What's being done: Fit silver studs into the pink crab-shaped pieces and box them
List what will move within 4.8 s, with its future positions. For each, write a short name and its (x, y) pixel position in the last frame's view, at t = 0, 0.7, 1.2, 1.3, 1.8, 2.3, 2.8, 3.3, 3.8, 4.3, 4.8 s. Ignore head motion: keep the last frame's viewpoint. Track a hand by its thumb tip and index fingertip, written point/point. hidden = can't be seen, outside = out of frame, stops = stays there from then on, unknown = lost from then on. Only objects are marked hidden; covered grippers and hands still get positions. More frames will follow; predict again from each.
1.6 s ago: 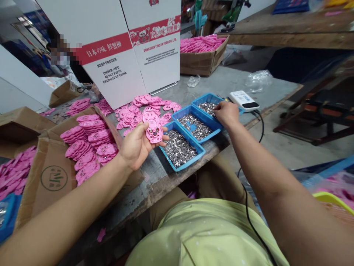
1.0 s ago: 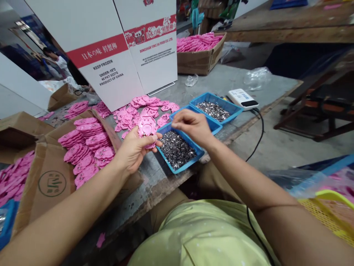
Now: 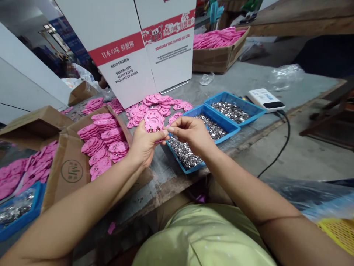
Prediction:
pink crab-shaped plastic piece: (154, 123) (159, 118) (160, 119) (161, 119) (163, 119) (128, 111) (78, 136) hidden hidden hidden hidden
small silver stud: (166, 129) (171, 123) (170, 122) (170, 122) hidden hidden hidden hidden hidden hidden hidden
left hand: (176, 132)/(157, 120) (169, 123)/(158, 99) (172, 128)/(159, 98) (173, 128)/(160, 98) (170, 124)/(160, 101) (129, 111)/(124, 108) (80, 132)/(76, 131) (90, 137)/(87, 138) (83, 140)/(81, 138) (130, 103)/(126, 94) (142, 121)/(134, 115)
right hand: (164, 128)/(172, 131) (168, 121)/(175, 127) (169, 122)/(175, 126) (169, 122)/(175, 126) (176, 116)/(179, 118) (179, 151)/(182, 153) (178, 153)/(182, 156) (178, 153)/(182, 156) (176, 152)/(181, 157) (158, 130)/(154, 130) (155, 122)/(152, 118)

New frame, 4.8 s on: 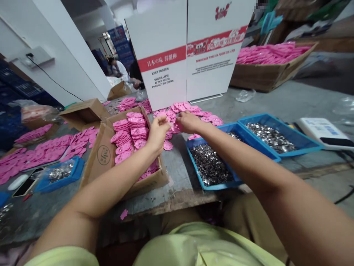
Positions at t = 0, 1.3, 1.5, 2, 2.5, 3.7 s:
pink crab-shaped plastic piece: (174, 124) (178, 138) (178, 139) (181, 140) (180, 141) (183, 134)
left hand: (172, 125)/(166, 118) (180, 140)/(186, 139) (179, 139)/(184, 138) (188, 149)/(185, 142) (194, 147)/(187, 140) (187, 129)/(193, 133)
right hand: (181, 127)/(178, 123) (201, 155)/(195, 157) (202, 152)/(196, 151) (201, 149)/(198, 149) (191, 140)/(183, 139) (197, 135)/(201, 140)

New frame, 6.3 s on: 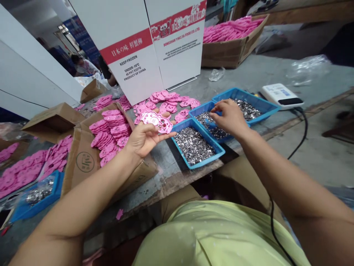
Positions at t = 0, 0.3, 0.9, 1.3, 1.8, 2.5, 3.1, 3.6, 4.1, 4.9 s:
pink crab-shaped plastic piece: (157, 123) (157, 122) (168, 131) (166, 130) (164, 129) (157, 125) (152, 122) (155, 122) (167, 122) (168, 124)
small silver stud: hidden hidden hidden hidden (183, 122) (170, 129) (168, 127) (167, 122) hidden hidden
left hand: (162, 129)/(160, 108) (164, 128)/(162, 107) (173, 135)/(176, 127) (172, 134)/(173, 126) (173, 133)/(172, 124) (175, 134)/(168, 122) (170, 130)/(162, 122) (170, 133)/(165, 122) (178, 135)/(173, 120) (178, 137)/(175, 121)
right hand: (210, 114)/(210, 114) (214, 115)/(212, 115) (210, 126)/(207, 127) (214, 119)/(212, 120) (182, 125)/(187, 124) (165, 130)/(174, 130) (162, 124)/(173, 125) (164, 119)/(171, 126) (171, 121)/(175, 124) (168, 127)/(175, 124)

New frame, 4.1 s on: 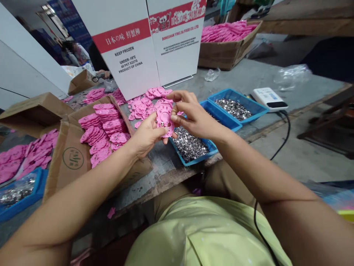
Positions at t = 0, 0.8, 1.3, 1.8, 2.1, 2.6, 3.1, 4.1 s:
pink crab-shaped plastic piece: (164, 118) (165, 120) (164, 120) (163, 122) (163, 119) (161, 118) (154, 112) (149, 110)
small silver stud: hidden hidden hidden hidden hidden (218, 100) (165, 122) (163, 119)
left hand: (176, 132)/(170, 116) (176, 133)/(172, 117) (173, 126)/(166, 120) (171, 130)/(166, 122) (174, 125)/(167, 120) (173, 128)/(166, 117) (171, 124)/(155, 113) (166, 120)/(151, 110)
right hand: (168, 117)/(172, 121) (165, 123)/(172, 120) (215, 97)/(217, 96) (227, 110)/(225, 111) (228, 106)/(227, 106) (217, 102)/(215, 98) (161, 120)/(174, 119) (160, 114)/(167, 123)

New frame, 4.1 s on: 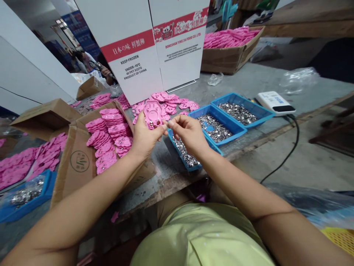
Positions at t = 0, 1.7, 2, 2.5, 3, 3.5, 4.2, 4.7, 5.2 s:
pink crab-shaped plastic piece: (153, 115) (162, 120) (163, 120) (161, 122) (163, 119) (163, 120) (164, 119) (164, 120) (161, 117)
small silver stud: hidden hidden hidden hidden (230, 98) (177, 119) (174, 119) (172, 121) hidden
left hand: (170, 126)/(155, 115) (171, 129)/(166, 118) (169, 131)/(165, 118) (161, 109)/(168, 118) (162, 116)/(166, 109) (172, 130)/(162, 108) (174, 131)/(163, 108) (175, 132)/(163, 109) (165, 124)/(159, 105)
right hand: (164, 119)/(171, 128) (234, 115)/(235, 116) (234, 115)/(235, 115) (238, 111)/(235, 112) (229, 99)/(235, 98) (175, 118)/(182, 118) (172, 118)/(178, 123) (168, 119)/(178, 121) (180, 118)/(184, 122)

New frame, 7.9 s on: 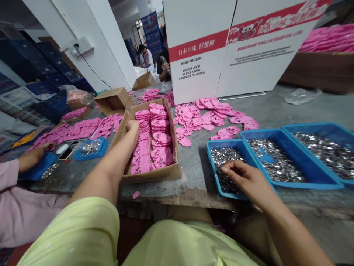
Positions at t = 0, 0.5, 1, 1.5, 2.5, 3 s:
pink crab-shaped plastic piece: hidden hidden (181, 135) (215, 132) (209, 127) (211, 129)
right hand: (219, 166)/(223, 173) (216, 161)/(222, 168) (183, 145)/(184, 140) (218, 136)/(209, 129) (225, 141)/(226, 144) (226, 135)/(225, 138)

